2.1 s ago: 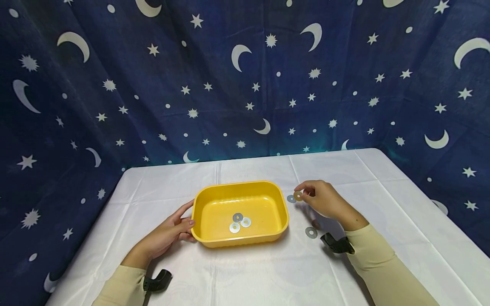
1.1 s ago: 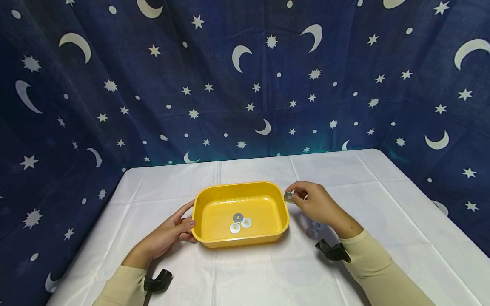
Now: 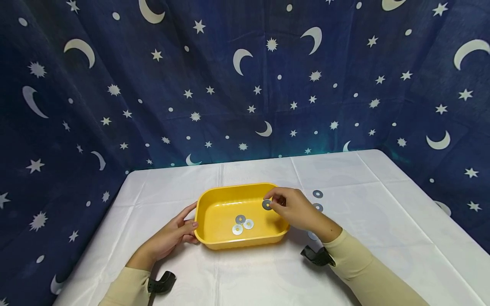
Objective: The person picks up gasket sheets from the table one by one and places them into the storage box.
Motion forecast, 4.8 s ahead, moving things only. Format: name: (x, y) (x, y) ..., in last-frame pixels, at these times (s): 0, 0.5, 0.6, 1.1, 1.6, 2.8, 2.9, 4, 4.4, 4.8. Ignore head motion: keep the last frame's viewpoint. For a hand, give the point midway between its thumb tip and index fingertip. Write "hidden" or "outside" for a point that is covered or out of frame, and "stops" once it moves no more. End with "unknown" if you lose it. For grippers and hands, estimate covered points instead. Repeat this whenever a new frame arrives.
silver metal washer: (267, 205) (253, 206) (252, 206) (249, 208) (251, 213) stops
right hand: (269, 205) (255, 206) (253, 207) (250, 209) (251, 213) (251, 210) (251, 207) (286, 185) (293, 188) (294, 193)

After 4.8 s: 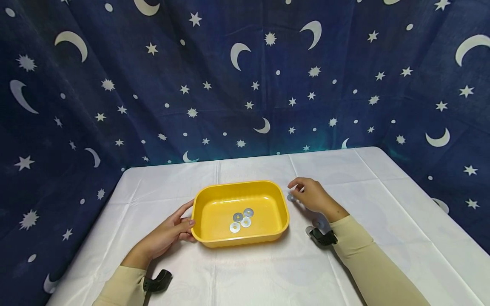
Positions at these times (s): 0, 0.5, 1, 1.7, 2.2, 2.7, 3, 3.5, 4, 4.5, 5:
silver metal washer: (292, 198) (292, 198) (291, 197) (291, 198) (294, 201) (294, 202) (294, 202) (294, 202) (292, 199) (289, 192) (275, 194)
right hand: (293, 191) (292, 196) (293, 199) (294, 201) (296, 204) (297, 203) (298, 202) (297, 202) (293, 195) (292, 190) (277, 194)

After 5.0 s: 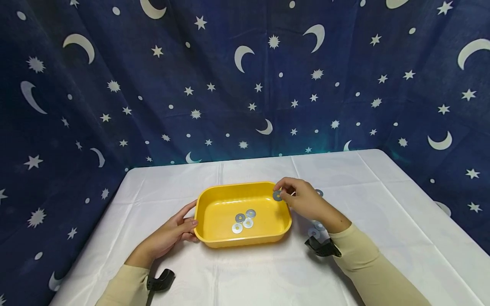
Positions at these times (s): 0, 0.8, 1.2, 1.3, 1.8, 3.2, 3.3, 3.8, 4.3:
silver metal washer: (278, 195) (252, 210) (249, 221) (250, 224) (252, 229) stops
right hand: (279, 195) (254, 210) (250, 220) (250, 222) (255, 226) (269, 200) (276, 197) (302, 188) (318, 184)

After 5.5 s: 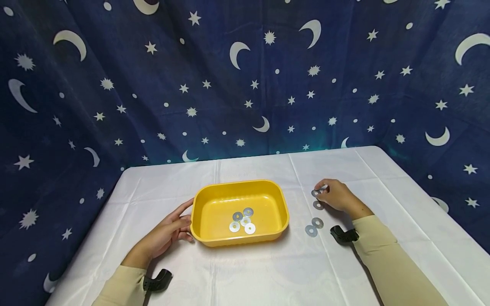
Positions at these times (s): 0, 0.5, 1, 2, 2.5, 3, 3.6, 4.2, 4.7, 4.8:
silver metal washer: (315, 192) (315, 197) (315, 198) (306, 189) (280, 189) (246, 201) (226, 215) (223, 222) (223, 227) (222, 228)
right hand: (318, 194) (318, 199) (320, 197) (310, 187) (283, 188) (249, 201) (227, 215) (221, 222) (223, 227) (223, 227)

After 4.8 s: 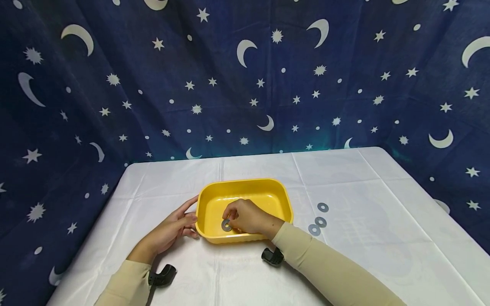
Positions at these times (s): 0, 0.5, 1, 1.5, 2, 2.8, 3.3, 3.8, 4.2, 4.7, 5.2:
right hand: (228, 224) (229, 223) (229, 209) (252, 200) (281, 194) (312, 188) (320, 197) (325, 208) stops

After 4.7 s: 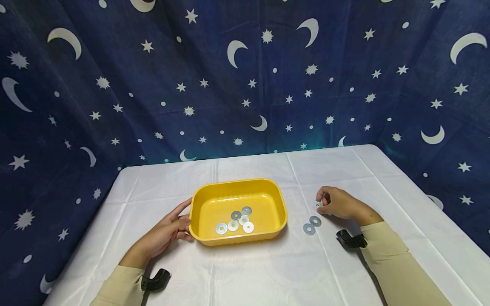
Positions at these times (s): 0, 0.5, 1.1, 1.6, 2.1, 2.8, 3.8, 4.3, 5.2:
silver metal washer: (318, 205) (315, 205) (310, 201) (297, 198) (268, 197) (252, 208) (254, 217) stops
right hand: (321, 207) (318, 205) (313, 200) (299, 197) (270, 195) (253, 208) (254, 217) (254, 216) (268, 207)

